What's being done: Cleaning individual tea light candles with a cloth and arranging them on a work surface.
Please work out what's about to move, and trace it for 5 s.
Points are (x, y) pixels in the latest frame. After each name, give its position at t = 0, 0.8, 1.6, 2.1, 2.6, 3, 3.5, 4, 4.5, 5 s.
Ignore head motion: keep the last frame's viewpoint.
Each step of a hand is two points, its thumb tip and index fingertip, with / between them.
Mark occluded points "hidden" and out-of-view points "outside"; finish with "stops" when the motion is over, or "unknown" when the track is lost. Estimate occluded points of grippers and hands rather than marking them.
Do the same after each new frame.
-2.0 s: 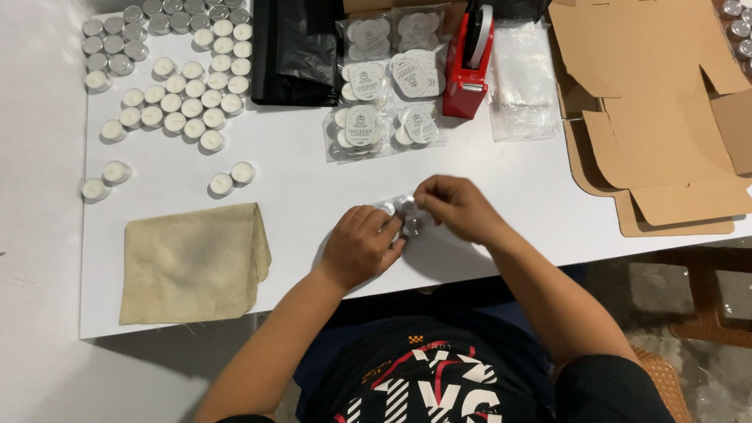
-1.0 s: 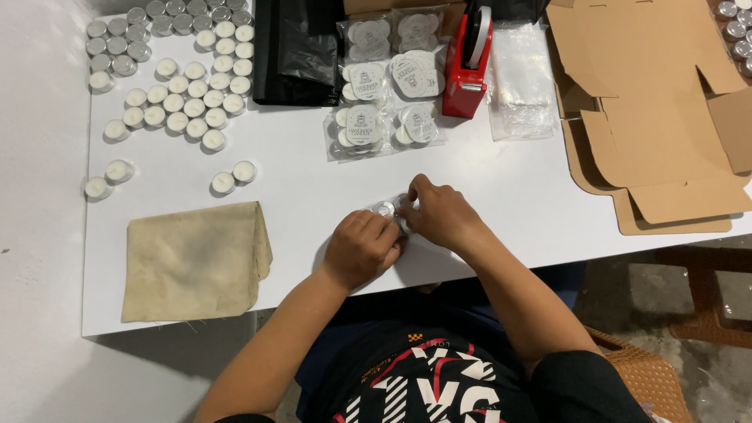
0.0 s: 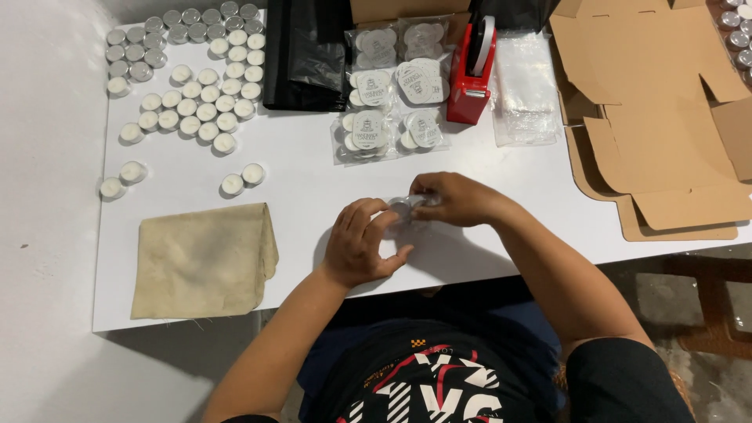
clear plastic bag of tea lights: (408, 209) (416, 124) (418, 130) stops
folded beige cloth: (203, 262) (203, 262) (203, 262) (216, 265) (331, 244) (332, 243) (331, 243) (336, 241) (373, 248) (368, 247)
left hand: (409, 245)/(394, 220) (402, 240)/(395, 220) (300, 228)/(293, 209) (266, 226)/(258, 225) (378, 202)/(370, 198) (326, 208)/(313, 193) (311, 198)/(307, 196) (312, 200)/(312, 196) (350, 202)/(348, 203) (270, 178)/(248, 160)
right hand: (413, 214)/(413, 203) (426, 148)/(421, 134) (424, 226)/(418, 200) (422, 226)/(417, 202) (386, 244)/(401, 194) (397, 231)/(393, 199) (363, 289)/(353, 235) (376, 276)/(358, 252) (422, 283)/(412, 260) (424, 281)/(421, 241)

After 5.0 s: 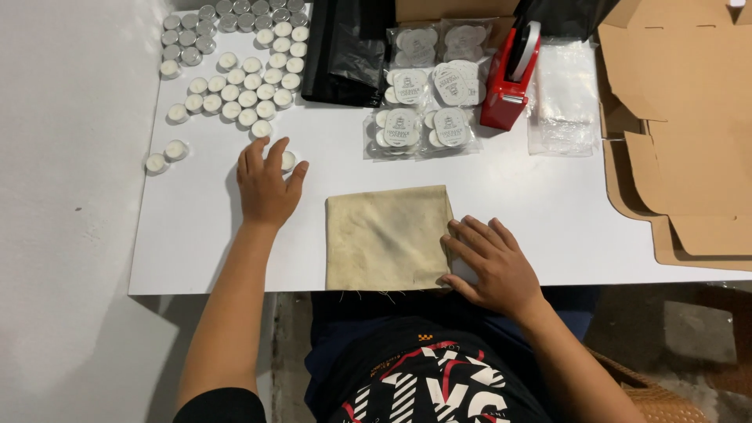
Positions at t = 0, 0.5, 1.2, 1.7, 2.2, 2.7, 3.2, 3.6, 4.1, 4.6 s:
white tea light candle: (287, 161) (345, 173) (350, 174) (354, 170) (355, 164) (353, 140) stops
white tea light candle: (266, 170) (323, 181) (326, 183) (330, 180) (330, 176) (324, 169) stops
bunch of white tea light candles: (256, 102) (256, 102) (256, 102) (256, 102) (256, 102) (252, 100) (271, 139) (282, 150) (284, 154) (288, 153)
left hand: (302, 163)/(284, 144) (356, 182)/(355, 166) (354, 180)/(352, 163) (352, 182)/(353, 163) (350, 182)/(355, 163) (300, 116)/(275, 86) (300, 154)/(296, 129) (334, 175)/(308, 139) (326, 169)/(318, 140) (355, 161)/(320, 115)

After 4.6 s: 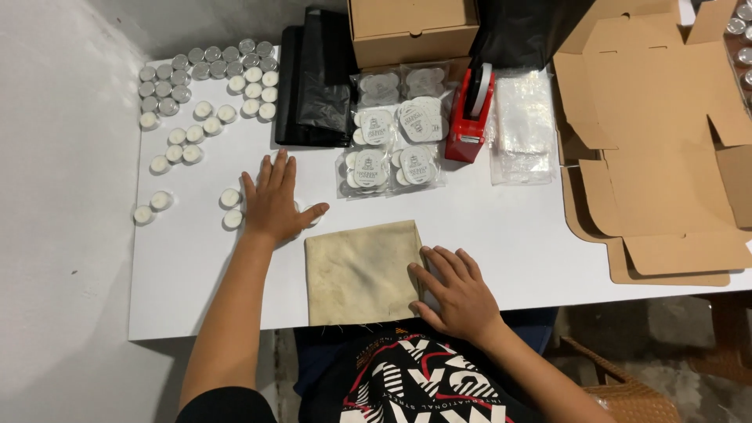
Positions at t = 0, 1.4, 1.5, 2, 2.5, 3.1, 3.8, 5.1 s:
folded beige cloth: (364, 274) (381, 267) (389, 264) stops
white tea light candle: (314, 215) (314, 215) (314, 215) (314, 215) (314, 215) (314, 215) (293, 237) (377, 261)
bunch of white tea light candles: (266, 200) (270, 217) stops
left hand: (327, 205)/(293, 162) (310, 223)/(274, 187) (310, 223)/(272, 187) (319, 231)/(286, 190) (315, 230)/(287, 191) (320, 243)/(305, 207) (314, 249)/(305, 230) (390, 290)/(365, 222)
right hand: (412, 303)/(410, 265) (431, 227)/(430, 218) (440, 223)/(435, 214) (395, 256)/(397, 216) (379, 289)/(384, 237) (380, 292)/(385, 240) (380, 292)/(384, 240) (384, 278)/(379, 254)

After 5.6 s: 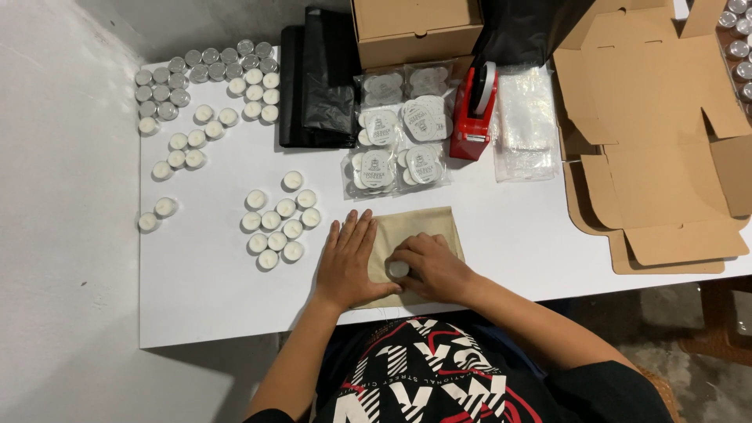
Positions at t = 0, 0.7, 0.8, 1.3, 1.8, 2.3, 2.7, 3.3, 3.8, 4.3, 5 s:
white tea light candle: (398, 269) (409, 235) (400, 260) (410, 256) (427, 220) (403, 277) (410, 261) (406, 266) (410, 257) (434, 210) (440, 207)
left hand: (404, 290)/(375, 221) (404, 294)/(376, 221) (404, 294)/(377, 221) (406, 296)/(376, 222) (407, 299)/(376, 221) (404, 298)/(377, 221) (406, 299)/(377, 220) (406, 300)/(378, 220) (407, 302)/(377, 220) (407, 302)/(378, 221) (403, 286)/(389, 226)
right hand: (398, 283)/(391, 261) (406, 246)/(406, 226) (400, 270)/(396, 251) (410, 268)/(404, 247) (428, 231)/(428, 211) (398, 286)/(398, 268) (409, 271)/(406, 251) (407, 275)/(400, 255) (409, 268)/(406, 247) (432, 223)/(435, 202) (436, 217)/(439, 199)

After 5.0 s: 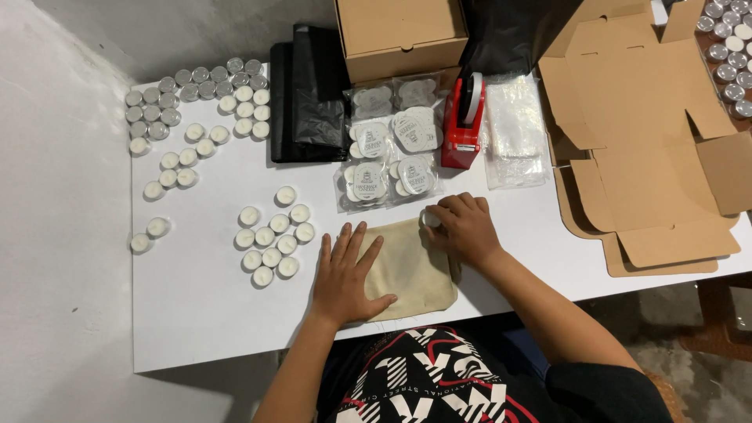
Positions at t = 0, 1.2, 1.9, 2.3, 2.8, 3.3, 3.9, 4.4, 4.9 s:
white tea light candle: (431, 217) (399, 272) (406, 256) (399, 272) (392, 302) (402, 255) (395, 260) (391, 296) (394, 277)
left hand: (397, 298)/(381, 238) (373, 267)/(376, 234) stops
right hand: (428, 227)/(430, 209) (400, 281)/(392, 261) (405, 264)/(401, 246) (397, 279)/(393, 260) (386, 312)/(383, 293) (402, 261)/(399, 247) (395, 269)/(394, 257) (387, 300)/(386, 287) (394, 282)/(391, 272)

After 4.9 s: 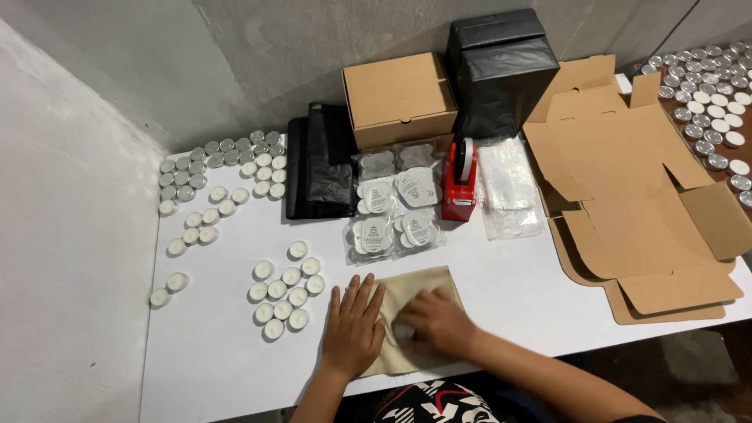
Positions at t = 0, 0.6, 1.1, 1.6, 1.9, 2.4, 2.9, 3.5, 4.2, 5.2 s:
white tea light candle: (403, 330) (424, 266) (403, 312) (399, 356) (415, 289) (400, 338) (398, 350) (431, 265) (404, 335) (421, 274)
right hand: (403, 335)/(400, 324) (420, 275)/(423, 261) (403, 323)/(399, 308) (393, 363)/(391, 347) (418, 299)/(415, 283) (398, 345)/(395, 331) (393, 358)/(393, 341) (426, 275)/(429, 260) (402, 338)/(397, 329) (421, 281)/(421, 269)

